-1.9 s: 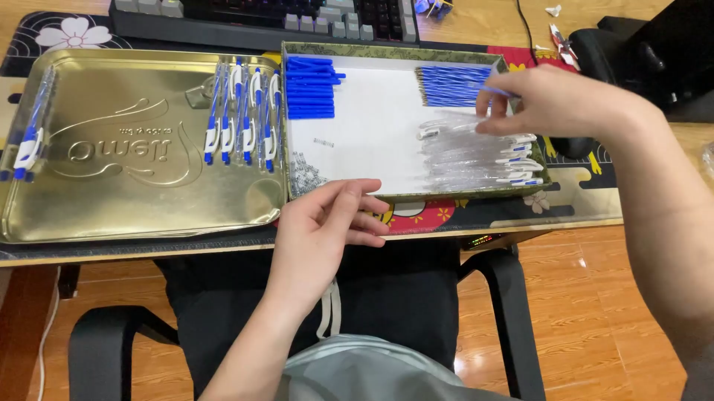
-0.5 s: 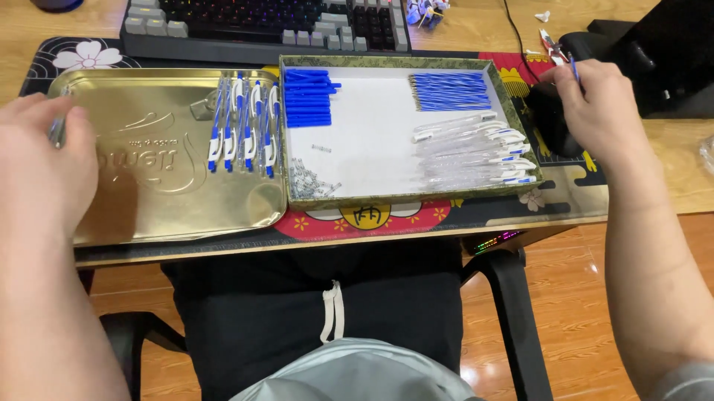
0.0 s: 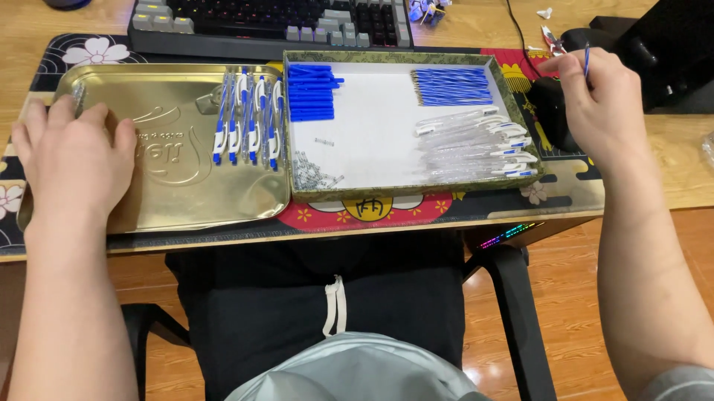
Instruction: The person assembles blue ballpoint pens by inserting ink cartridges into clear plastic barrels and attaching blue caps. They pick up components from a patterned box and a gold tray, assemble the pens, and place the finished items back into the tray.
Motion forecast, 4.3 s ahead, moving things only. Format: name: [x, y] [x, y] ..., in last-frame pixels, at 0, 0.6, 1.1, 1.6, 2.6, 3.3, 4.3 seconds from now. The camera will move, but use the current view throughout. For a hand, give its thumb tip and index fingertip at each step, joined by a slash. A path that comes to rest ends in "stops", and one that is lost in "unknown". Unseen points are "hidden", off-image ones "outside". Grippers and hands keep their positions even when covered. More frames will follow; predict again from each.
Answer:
blue ink refill: [587, 63] [647, 82] [493, 197] [467, 222] [425, 236] [414, 235] [409, 219]
clear pen barrel with white clip: [77, 98] [59, 117] [404, 348] [439, 344] [363, 247] [357, 234] [356, 231]
blue pen plunger: hidden hidden [370, 323] [350, 285] [314, 215] [323, 199] [353, 197]
blue ink refill: hidden hidden hidden [440, 345] [372, 253] [364, 239] hidden
left hand: [127, 122]/[107, 129] [59, 129]/[55, 105] [139, 194]/[158, 186] [414, 329]/[428, 295] [348, 239]/[349, 217] [346, 226]/[347, 205] [359, 231]/[360, 210]
right hand: [568, 58]/[543, 68] [615, 68]/[558, 81] [509, 149]/[439, 188] [473, 180]/[425, 218] [411, 223]/[380, 232] [396, 226]/[366, 225] [406, 214]/[381, 221]

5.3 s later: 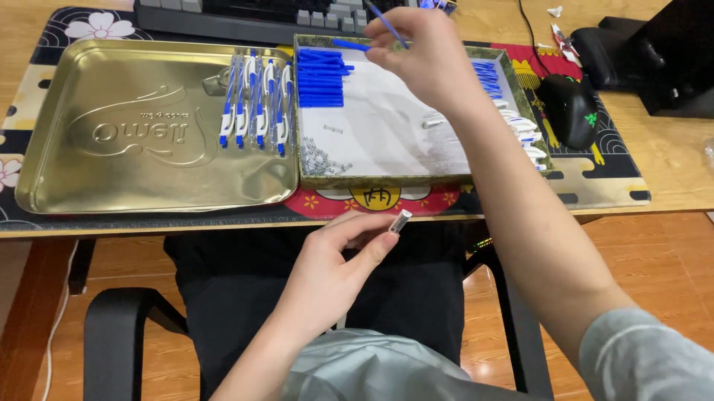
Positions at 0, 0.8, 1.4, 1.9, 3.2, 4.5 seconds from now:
blue ink refill: [385, 22] [350, 9] [569, 71] [595, 46] [446, 101] [325, 116]
clear pen barrel with white clip: [393, 228] [386, 231] [365, 261] [342, 268] [394, 103] [311, 124]
blue pen plunger: [351, 46] [342, 9] hidden hidden hidden hidden
blue ink refill: hidden hidden [358, 292] [343, 274] [360, 170] [345, 169]
left hand: [393, 237]/[401, 221] [384, 243]/[394, 226] [384, 243]/[382, 207] [346, 229]/[344, 211] [359, 217]/[363, 201] [352, 219]/[359, 205]
right hand: [370, 50]/[369, 35] [338, 22]/[335, 15] [558, 69]/[568, 93] [572, 33]/[539, 68] [364, 121]/[352, 110] [310, 149]/[310, 143]

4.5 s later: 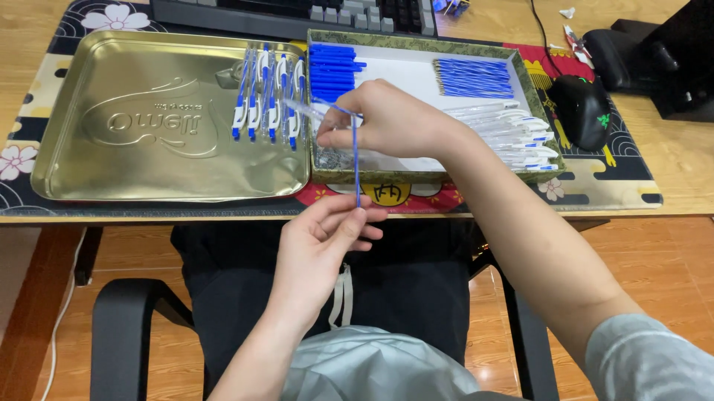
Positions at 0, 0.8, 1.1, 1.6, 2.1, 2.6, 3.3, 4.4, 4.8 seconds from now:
blue ink refill: [338, 108] [485, 43] [487, 51] [514, 99] [531, 95] [544, 89] [559, 81] [611, 82] [583, 99]
clear pen barrel with white clip: [324, 116] [481, 48] [479, 55] [498, 118] [493, 121] [497, 112] [498, 108] [504, 112] [504, 112]
blue ink refill: [356, 162] [481, 73] [473, 80] hidden hidden hidden hidden hidden hidden
left hand: [362, 211]/[369, 198] [345, 247]/[358, 244] [328, 246]/[334, 241] [330, 254]/[336, 247] [333, 258]/[336, 251] [332, 263]/[336, 255] [335, 265]/[337, 257] [276, 176]/[301, 156] [229, 102]/[218, 80]
right hand: [322, 141]/[321, 136] [482, 56]/[507, 67] [477, 74]/[493, 76] [495, 129]/[495, 121] [512, 121]/[501, 121] [518, 116]/[512, 114] [526, 96]/[529, 107] [604, 81]/[595, 74] [569, 99]/[586, 76]

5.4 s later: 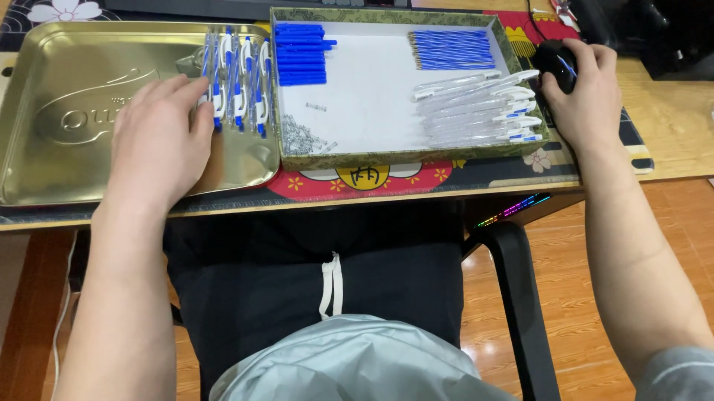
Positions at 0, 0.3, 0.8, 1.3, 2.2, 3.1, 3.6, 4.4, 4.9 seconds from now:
blue ink refill: [567, 67] [567, 66] [580, 73] [610, 69] [382, 272] [416, 235] [445, 217] [630, 29] [547, 51]
clear pen barrel with white clip: [207, 78] [197, 78] [154, 59] [17, 155] [315, 213] [353, 248] [350, 255] [341, 237] [336, 231]
blue pen plunger: [168, 113] [149, 107] [113, 95] outside [316, 188] [335, 215] [365, 212] [354, 209] [349, 206]
blue ink refill: hidden [196, 72] [154, 58] [21, 172] hidden [359, 269] [342, 298] hidden hidden
black computer mouse: [557, 70] [558, 70] [560, 75] [565, 80] [603, 121] [603, 121] [603, 121] [573, 90] [563, 80]
left hand: [206, 105]/[209, 84] [195, 107]/[196, 110] [130, 91]/[133, 80] outside [305, 224]/[337, 214] [357, 250]/[351, 219] [367, 257]/[361, 232] [348, 257]/[349, 219] [342, 253]/[343, 217]
right hand: [548, 76]/[565, 43] [548, 77]/[563, 45] [572, 62]/[585, 39] [609, 58]/[613, 43] [351, 267]/[342, 261] [393, 232]/[366, 222] [418, 222]/[386, 188] [605, 17]/[555, 34] [552, 61]/[553, 42]

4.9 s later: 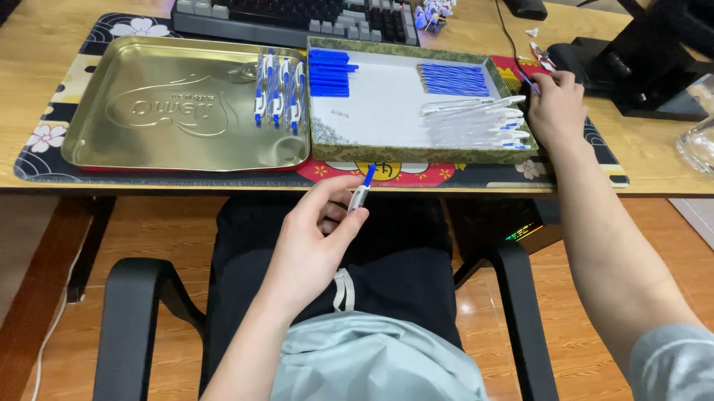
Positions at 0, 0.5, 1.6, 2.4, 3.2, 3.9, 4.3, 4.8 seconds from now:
blue ink refill: [530, 84] [582, 40] [415, 31] hidden [360, 31] [581, 49] [555, 91] [541, 99]
clear pen barrel with white clip: [356, 202] [350, 207] [341, 229] [346, 203] [355, 204] [359, 215] [355, 237] [357, 239]
blue pen plunger: [369, 175] [366, 183] [352, 46] hidden hidden hidden hidden hidden
blue ink refill: hidden hidden [333, 251] hidden hidden hidden [354, 250] [355, 253]
left hand: [362, 214]/[364, 184] [360, 212]/[359, 197] [350, 209]/[358, 196] [344, 211]/[357, 200] [353, 212]/[364, 200] [363, 222]/[367, 212] stops
right hand: [535, 91]/[535, 77] [580, 34]/[581, 20] [370, 50]/[372, 40] [350, 31]/[346, 14] [353, 53]/[342, 47] [578, 52]/[561, 54] [555, 89]/[553, 77] [533, 98]/[545, 83]

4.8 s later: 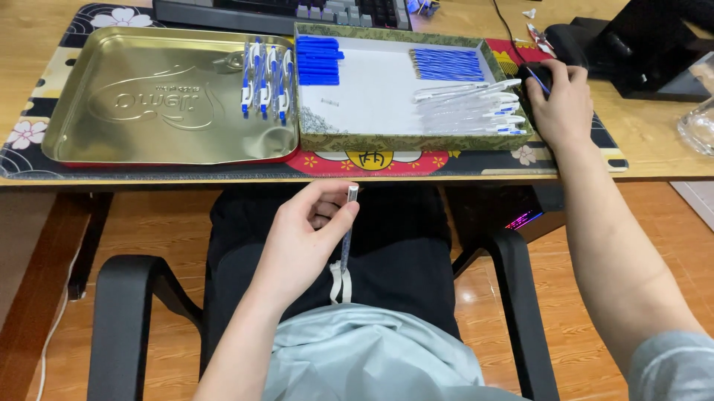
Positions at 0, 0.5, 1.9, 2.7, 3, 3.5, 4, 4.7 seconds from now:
blue ink refill: [538, 81] [541, 86] [541, 84] [541, 85] [541, 84] [562, 81] [467, 174] [414, 108]
clear pen barrel with white clip: [348, 228] [346, 227] [347, 227] [347, 228] [347, 227] [351, 228] [377, 190] [475, 48]
blue ink refill: [346, 243] [344, 242] [345, 243] [345, 244] [345, 243] [354, 234] [377, 190] [378, 161]
left hand: [355, 207]/[358, 195] [352, 206]/[357, 194] [354, 207]/[357, 196] [354, 207]/[357, 196] [354, 208]/[357, 195] [332, 194]/[335, 177] [320, 186]/[323, 171] [361, 206]/[368, 195]
right hand: [530, 81]/[542, 64] [533, 95]/[544, 71] [534, 96]/[545, 71] [534, 96]/[545, 74] [533, 96]/[544, 74] [559, 77]/[571, 61] [410, 183]/[393, 156] [535, 2]/[566, 24]

